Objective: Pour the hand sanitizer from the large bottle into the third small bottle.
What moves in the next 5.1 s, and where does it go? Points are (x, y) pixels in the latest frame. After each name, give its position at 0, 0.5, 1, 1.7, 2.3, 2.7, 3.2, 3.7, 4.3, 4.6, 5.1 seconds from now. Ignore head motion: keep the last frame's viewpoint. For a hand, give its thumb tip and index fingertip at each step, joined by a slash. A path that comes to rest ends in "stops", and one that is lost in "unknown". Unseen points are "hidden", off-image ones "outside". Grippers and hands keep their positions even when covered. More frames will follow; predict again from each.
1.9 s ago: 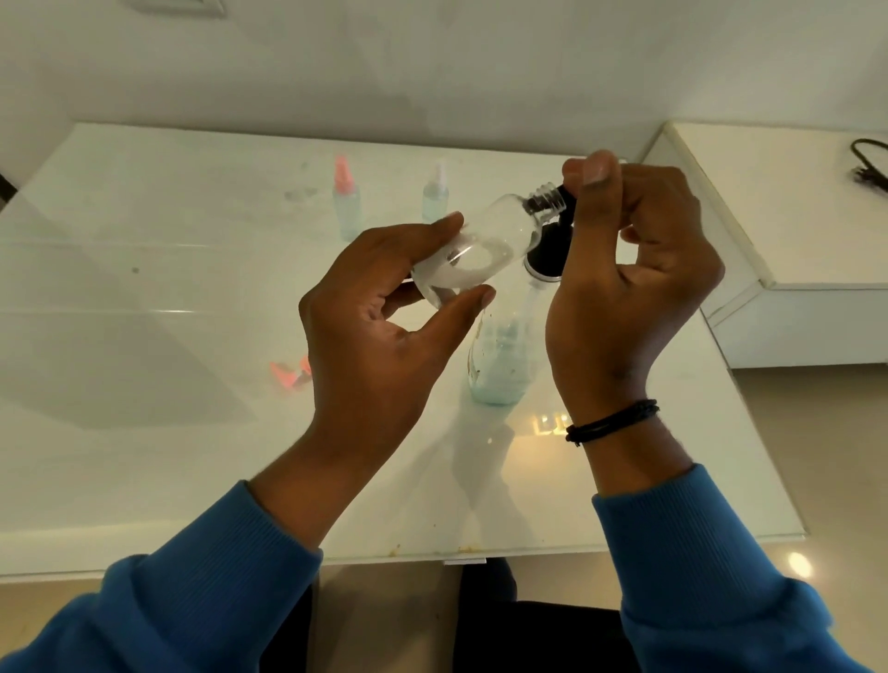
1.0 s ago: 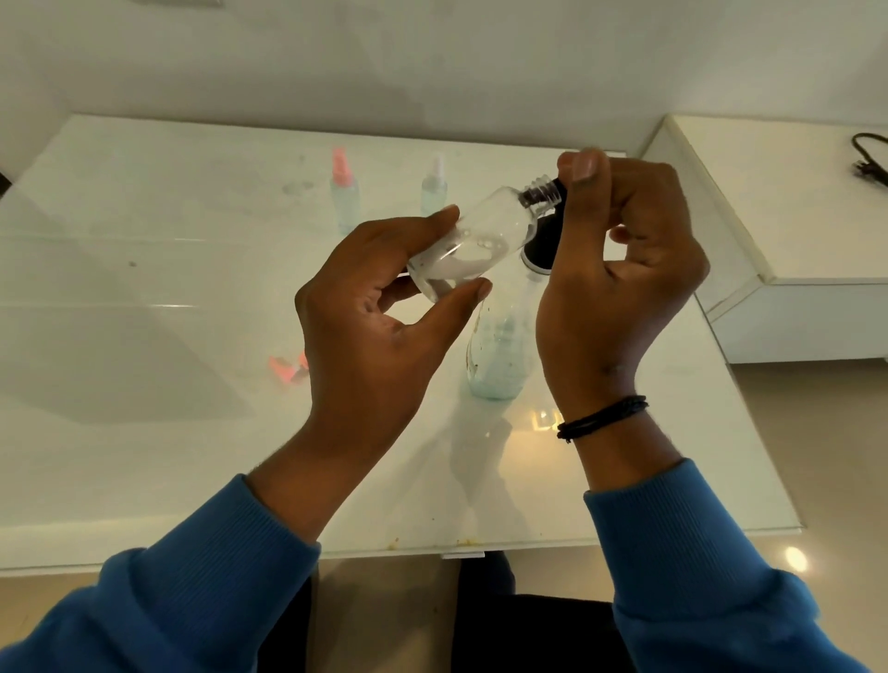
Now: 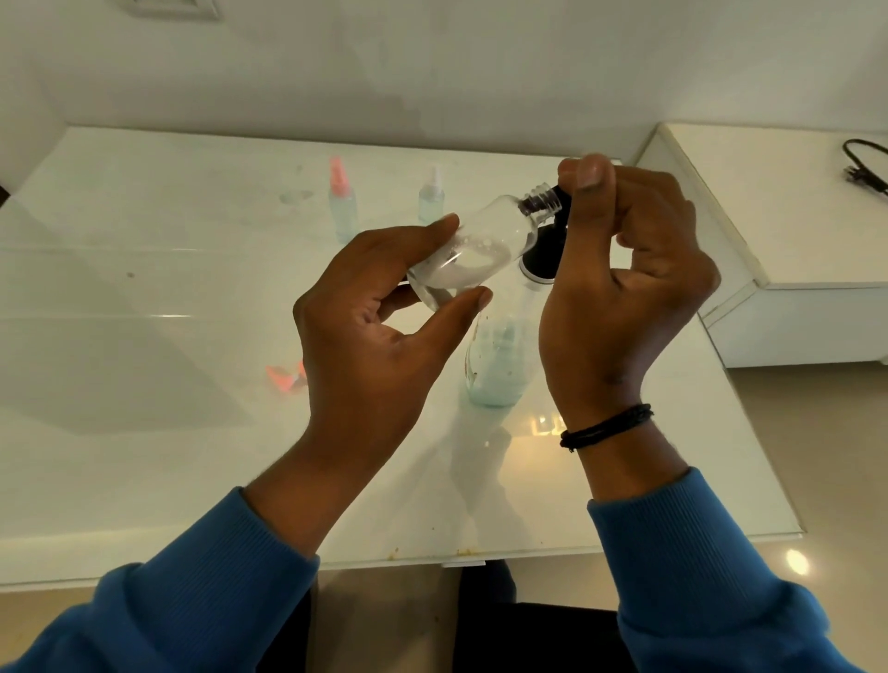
right hand: (603, 178)/(567, 197) (591, 185)/(561, 201) (594, 180)/(561, 202) (598, 180)/(562, 218) (607, 171)/(569, 208) (609, 171)/(570, 209) (601, 181)/(564, 219) (608, 170)/(571, 208) (602, 180)/(566, 213) stops

